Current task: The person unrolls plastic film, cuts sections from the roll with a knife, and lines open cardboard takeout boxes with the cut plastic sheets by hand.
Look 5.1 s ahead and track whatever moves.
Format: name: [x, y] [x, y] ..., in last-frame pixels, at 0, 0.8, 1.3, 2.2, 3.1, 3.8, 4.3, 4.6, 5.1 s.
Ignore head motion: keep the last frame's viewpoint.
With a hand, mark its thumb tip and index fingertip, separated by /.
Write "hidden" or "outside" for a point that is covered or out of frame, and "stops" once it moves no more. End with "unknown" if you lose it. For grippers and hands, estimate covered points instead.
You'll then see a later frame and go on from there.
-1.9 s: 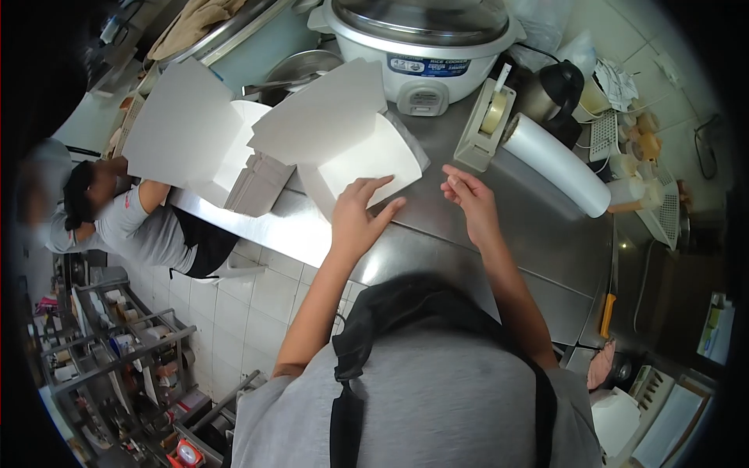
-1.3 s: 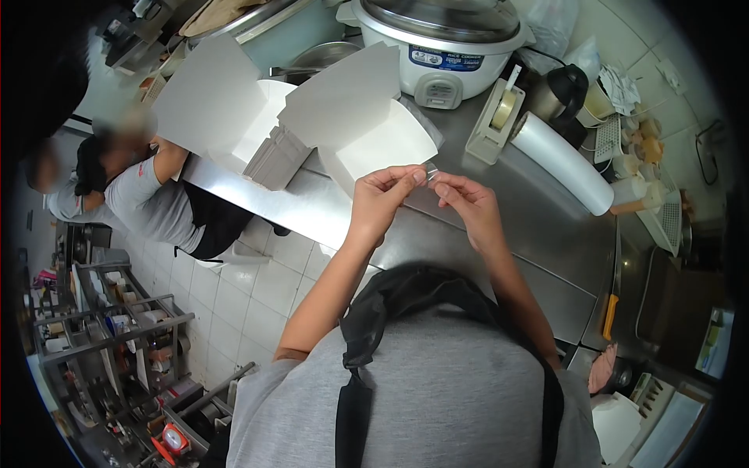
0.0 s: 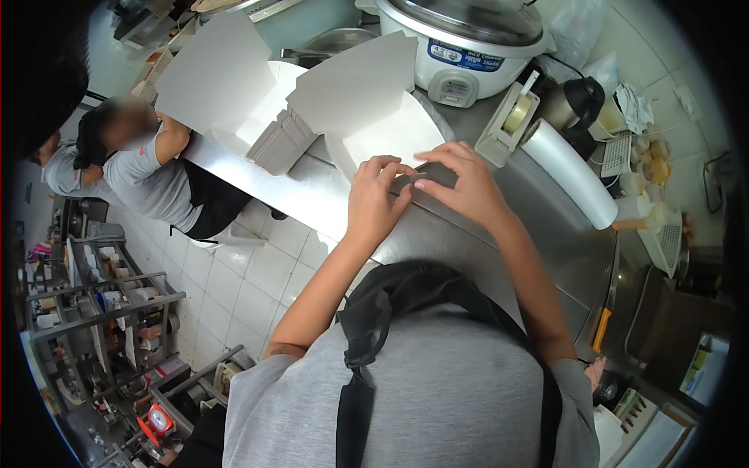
small piece of clear tape: [413, 167] [386, 126] hidden hidden hidden hidden hidden hidden hidden
left hand: [409, 189]/[408, 172] [371, 189]/[379, 184] [419, 176]/[427, 157] [539, 178]/[540, 175] [542, 178]/[543, 171] [552, 172]/[552, 166] [554, 175]/[562, 167] [554, 169]/[557, 164] [573, 188]/[587, 167]
right hand: [422, 173]/[428, 170] [385, 152]/[384, 141] [526, 178]/[524, 170] [577, 216]/[583, 209] [579, 219]/[586, 218] [614, 207]/[602, 208] [607, 208]/[613, 211] [588, 205]/[600, 184] [596, 217]/[601, 216]

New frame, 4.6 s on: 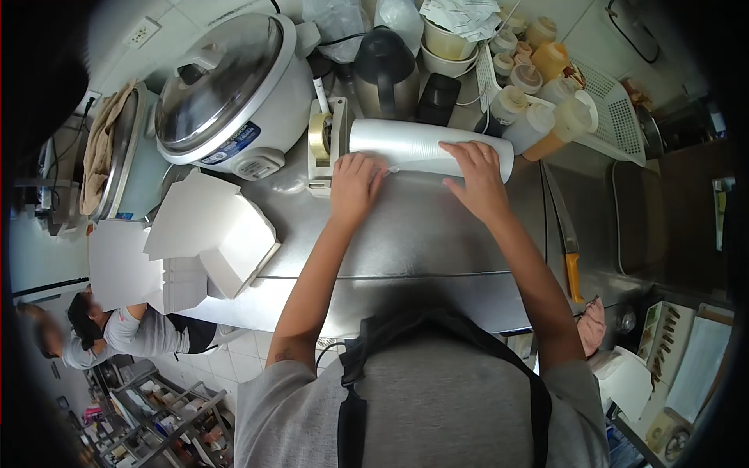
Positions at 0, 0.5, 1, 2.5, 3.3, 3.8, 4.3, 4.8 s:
clear plastic film sheet: hidden hidden [423, 194] [424, 356] [428, 287] [425, 256] [429, 254] [431, 252]
left hand: [382, 171]/[380, 164] [404, 183]/[397, 153] [348, 194]/[353, 185] [368, 414]/[369, 410] [371, 351]/[369, 350] [353, 327]/[347, 324] [354, 238]/[342, 244] [361, 228]/[357, 234]
right hand: [449, 179]/[446, 148] [462, 190]/[469, 185] [489, 209]/[489, 197] [475, 395]/[479, 394] [461, 347]/[461, 346] [478, 320]/[478, 315] [573, 269]/[583, 244] [578, 251]/[584, 238]

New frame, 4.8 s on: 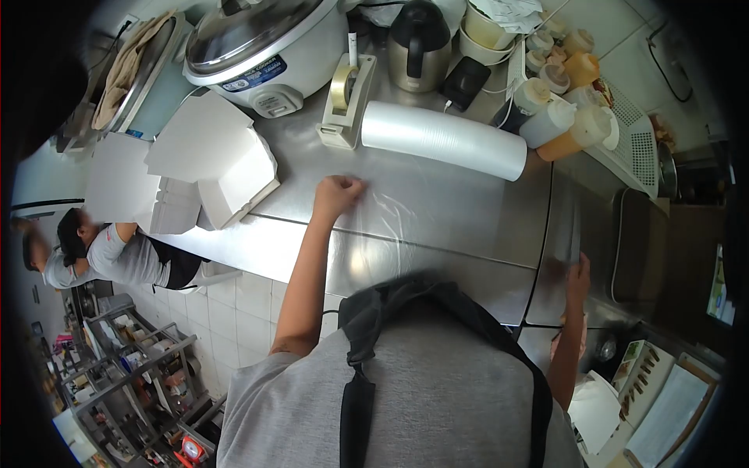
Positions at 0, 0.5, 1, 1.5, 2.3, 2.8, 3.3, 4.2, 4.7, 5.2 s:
long knife with orange handle: [575, 252] [494, 187] [482, 178] [462, 167] [463, 173] [458, 213] [526, 186] [426, 157] [431, 146] [442, 155]
left hand: [363, 183]/[357, 189] [368, 198]/[366, 168] [364, 202]/[367, 170] [376, 139]/[369, 135] [373, 170]/[364, 175] [368, 179]/[359, 169] [477, 271]/[481, 264] [373, 183]/[362, 184] [375, 183]/[368, 173] [374, 196]/[380, 165]
right hand: [574, 261]/[582, 250] [527, 223]/[530, 217] [523, 201]/[534, 198] [498, 193]/[503, 187] [494, 189]/[497, 182] [486, 233]/[489, 223] [539, 239]/[539, 235] [464, 178]/[467, 170] [464, 170]/[466, 161] [477, 173]/[482, 167]

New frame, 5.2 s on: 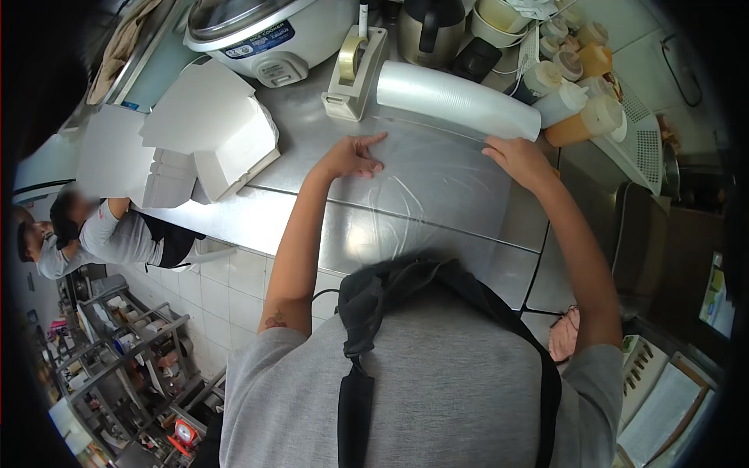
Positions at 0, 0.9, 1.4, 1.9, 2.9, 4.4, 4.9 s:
long knife with orange handle: [451, 131] [450, 117] [455, 121] [455, 125] [447, 123] [533, 174] [561, 201]
left hand: [379, 169]/[385, 138] [470, 183]/[474, 155] [406, 150]/[387, 134] [382, 141]/[378, 137] [385, 148]/[379, 124] stops
right hand: [487, 151]/[492, 146] [486, 136]/[492, 137] [490, 142]/[497, 140] [490, 143]/[494, 139] [493, 144]/[461, 125] [584, 210]/[550, 179] [599, 239]/[577, 207]

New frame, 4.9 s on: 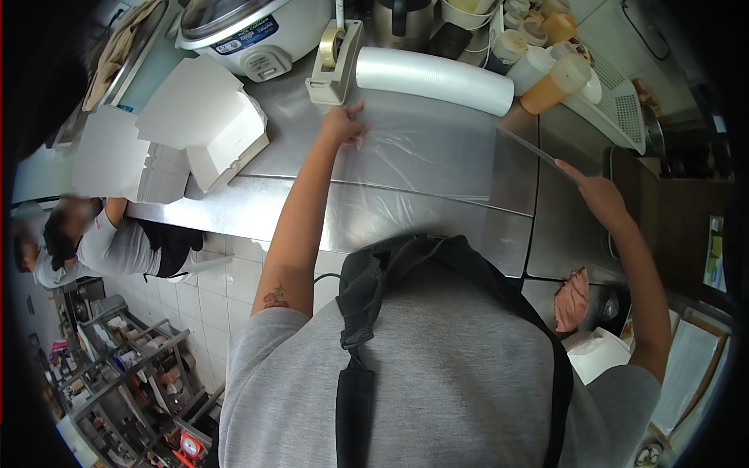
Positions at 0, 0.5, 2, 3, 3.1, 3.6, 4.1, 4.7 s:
clear plastic film sheet: [419, 170] [423, 164] [447, 161] [460, 169] [455, 166] [419, 193] [310, 174] [209, 151]
long knife with orange handle: [544, 157] [585, 195] [562, 225] [562, 225] [562, 225] [562, 225] [562, 225] hidden
left hand: [367, 130]/[362, 104] [373, 134]/[374, 117] [448, 136]/[427, 121] [481, 160]/[482, 154] [450, 160]/[451, 147] [381, 168]/[399, 130] [234, 171]/[232, 151] [161, 158]/[160, 154]
right hand: [589, 189]/[561, 160] [577, 227]/[585, 199] [432, 91]/[410, 47] [429, 85]/[413, 43] [434, 81]/[433, 38] [452, 180]/[450, 174] [361, 85]/[361, 82] [232, 78]/[244, 64]

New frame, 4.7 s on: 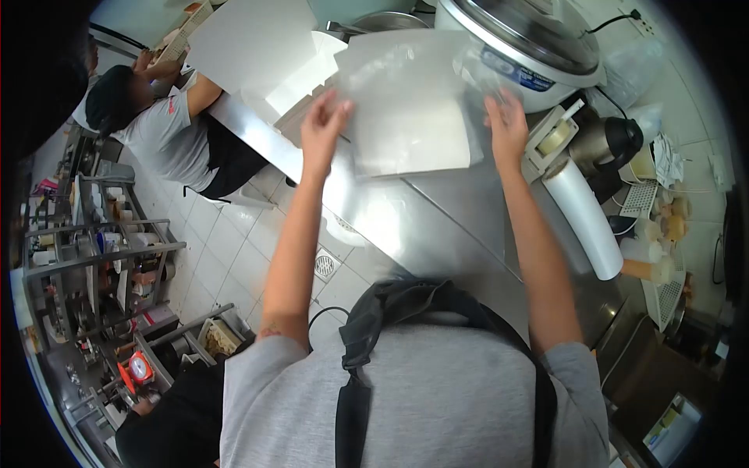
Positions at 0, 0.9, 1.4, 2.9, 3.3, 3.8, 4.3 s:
open white cardboard takeout box: [407, 103] [407, 103] [407, 103] [397, 111] [394, 105] [393, 111] [406, 116]
clear plastic film sheet: [412, 146] [399, 152] [403, 145] [394, 144] [391, 140] [394, 152] [401, 162]
left hand: [349, 106]/[337, 94] [332, 106]/[324, 90] [334, 112]/[333, 107] [337, 115]/[334, 117] [326, 112]/[320, 107] [376, 144]/[384, 118] [383, 153]/[406, 138]
right hand: [488, 101]/[497, 92] [474, 103]/[473, 105] [479, 99]/[478, 98] [432, 139]/[418, 119] [429, 135]/[417, 109] [422, 139]/[406, 114] [432, 152]/[433, 126]

